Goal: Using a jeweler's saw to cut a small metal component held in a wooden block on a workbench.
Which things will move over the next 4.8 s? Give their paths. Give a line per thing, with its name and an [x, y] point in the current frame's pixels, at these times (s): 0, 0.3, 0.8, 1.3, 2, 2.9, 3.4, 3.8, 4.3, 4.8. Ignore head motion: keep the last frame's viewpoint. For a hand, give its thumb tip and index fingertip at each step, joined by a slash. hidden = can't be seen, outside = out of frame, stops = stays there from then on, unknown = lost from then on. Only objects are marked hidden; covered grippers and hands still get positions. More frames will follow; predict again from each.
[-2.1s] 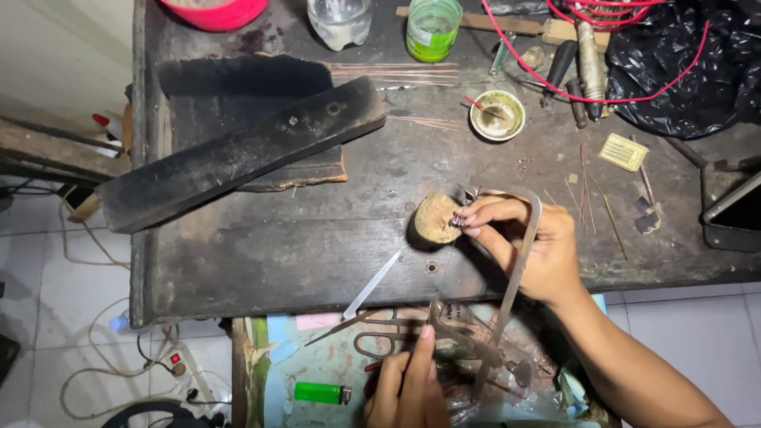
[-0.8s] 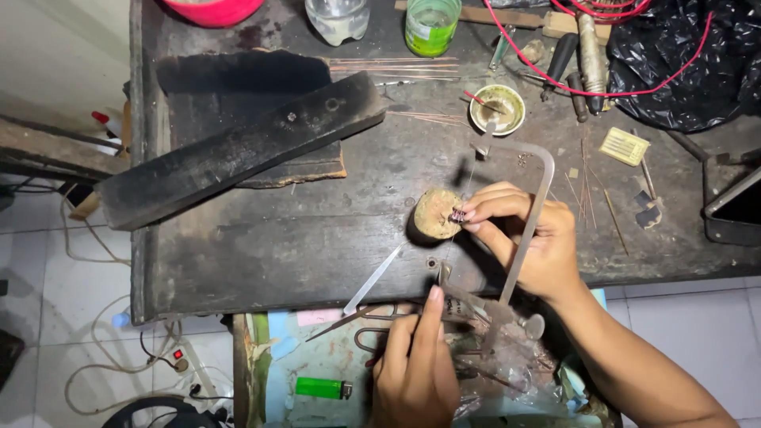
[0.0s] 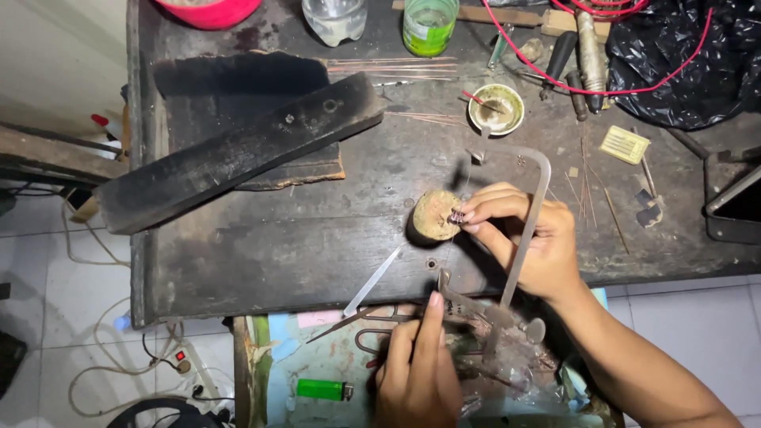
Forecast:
jeweler's saw: [521, 252] [510, 284] [517, 266] [505, 278] [404, 251] [386, 258] [388, 267] [499, 275] [507, 257] [513, 257]
left hand: [435, 331]/[435, 298] [425, 361]/[431, 328] [425, 340]/[431, 309] [423, 365]/[422, 333] [418, 353]/[423, 317] [413, 353]/[423, 322] [408, 370]/[418, 340] [425, 358]/[424, 323] [426, 342]/[423, 308] [427, 341]/[425, 315]

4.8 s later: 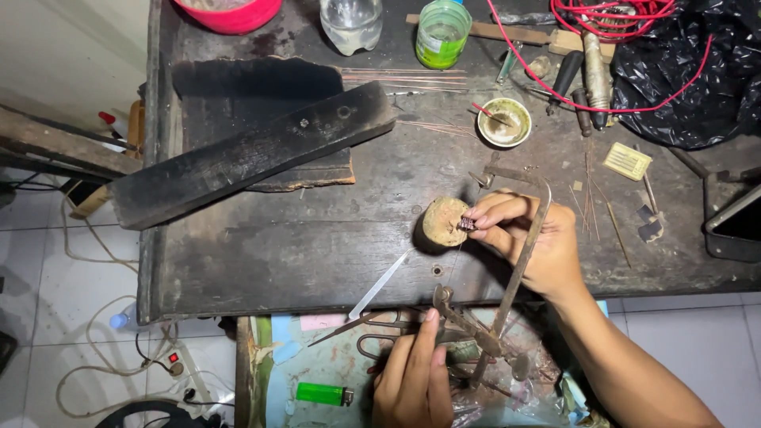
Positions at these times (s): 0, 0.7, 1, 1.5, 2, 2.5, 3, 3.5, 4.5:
jeweler's saw: [520, 266] [518, 268] [522, 264] [523, 258] [528, 246] [524, 244] [523, 243] [513, 277] [532, 253]
left hand: [434, 347]/[431, 321] [432, 349]/[430, 316] [430, 347]/[432, 317] [437, 337]/[436, 350] [440, 334]/[438, 351] [440, 333]/[437, 294] [443, 329]/[439, 291] [425, 358]/[431, 353] [442, 333]/[442, 297]

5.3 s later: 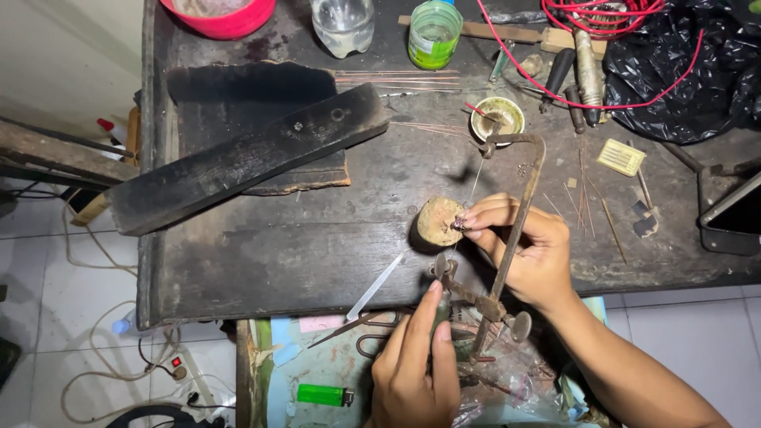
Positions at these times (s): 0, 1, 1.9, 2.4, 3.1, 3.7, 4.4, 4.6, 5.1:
jeweler's saw: [512, 243] [508, 286] [509, 294] [519, 266] [516, 272] [502, 288] [419, 258] [395, 265] [390, 262]
left hand: [440, 324]/[437, 286] [424, 358]/[423, 325] [422, 368]/[424, 337] [428, 335]/[430, 307] [426, 347]/[430, 314] [421, 359]/[426, 330] [418, 353]/[423, 324] [412, 359]/[426, 332] [410, 362]/[426, 336]

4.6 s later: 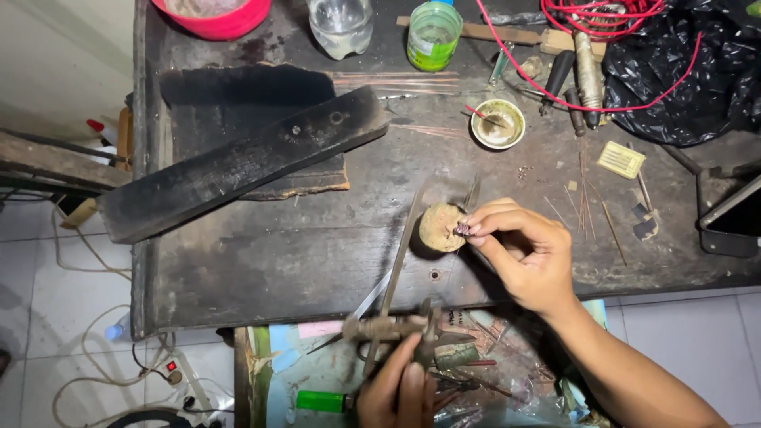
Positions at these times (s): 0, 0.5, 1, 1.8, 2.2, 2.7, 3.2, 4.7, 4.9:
jeweler's saw: [395, 271] [389, 268] [390, 269] [469, 280] [507, 289] [511, 284] [514, 286] [517, 263] [521, 256]
left hand: [413, 367]/[427, 339] [411, 370]/[426, 343] [414, 366]/[427, 337] [418, 377]/[415, 342] [423, 367]/[423, 332] [426, 362]/[425, 327] [426, 364]/[425, 329] [435, 344]/[433, 313] [438, 338]/[438, 300]

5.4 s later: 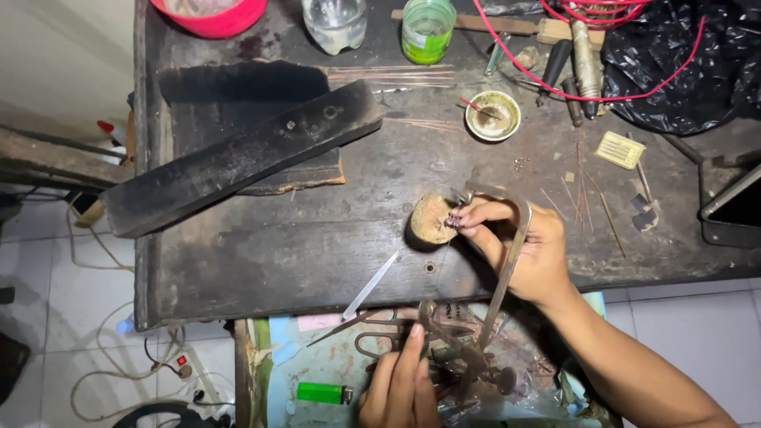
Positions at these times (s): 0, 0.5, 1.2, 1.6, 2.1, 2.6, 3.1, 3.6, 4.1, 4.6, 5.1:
jeweler's saw: [502, 285] [511, 269] [510, 274] [514, 258] [486, 284] [425, 278] [388, 268] [386, 254] [387, 252] [419, 274] [522, 250]
left hand: [419, 360]/[418, 328] [428, 335]/[428, 308] [423, 340]/[425, 316] [423, 334]/[427, 306] [412, 353]/[417, 333] [416, 348]/[417, 312] [406, 356]/[420, 329] [408, 344]/[422, 317] [406, 345]/[421, 315] [412, 344]/[422, 308] [432, 325]/[433, 296]

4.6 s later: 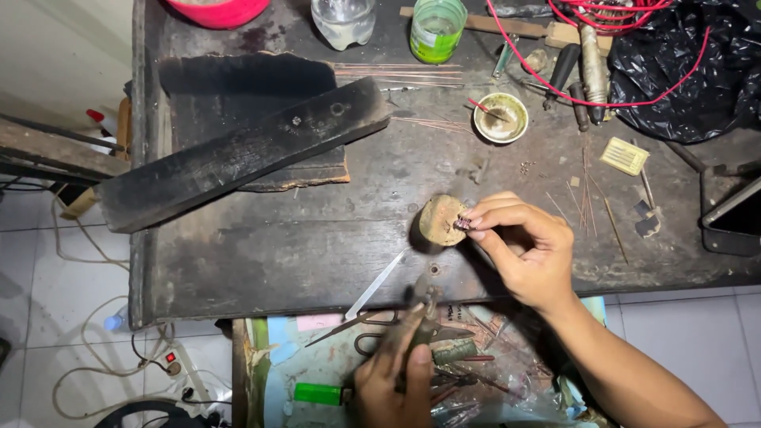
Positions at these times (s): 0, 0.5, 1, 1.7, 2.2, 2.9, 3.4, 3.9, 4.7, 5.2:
jeweler's saw: [426, 276] [534, 254] [529, 254] [519, 277] [516, 298] [396, 260] [383, 257] stops
small copper-colored metal component: [463, 224] [463, 224] [461, 224] [461, 222] [461, 223] [533, 260] [536, 276] [533, 274] [523, 276] [514, 267]
left hand: [419, 347]/[428, 310] [440, 329]/[441, 299] [435, 330]/[435, 297] [423, 348]/[429, 321] [416, 361]/[418, 339] [407, 353]/[420, 384] [404, 349]/[403, 323] stops
right hand: [472, 229]/[477, 229] [474, 228]/[477, 227] [472, 230]/[476, 226] [472, 228]/[475, 227] [472, 230]/[483, 206] [533, 271]/[564, 271] [533, 291]/[576, 297] [532, 288]/[574, 293] [542, 278]/[531, 267] [533, 271]/[524, 264]

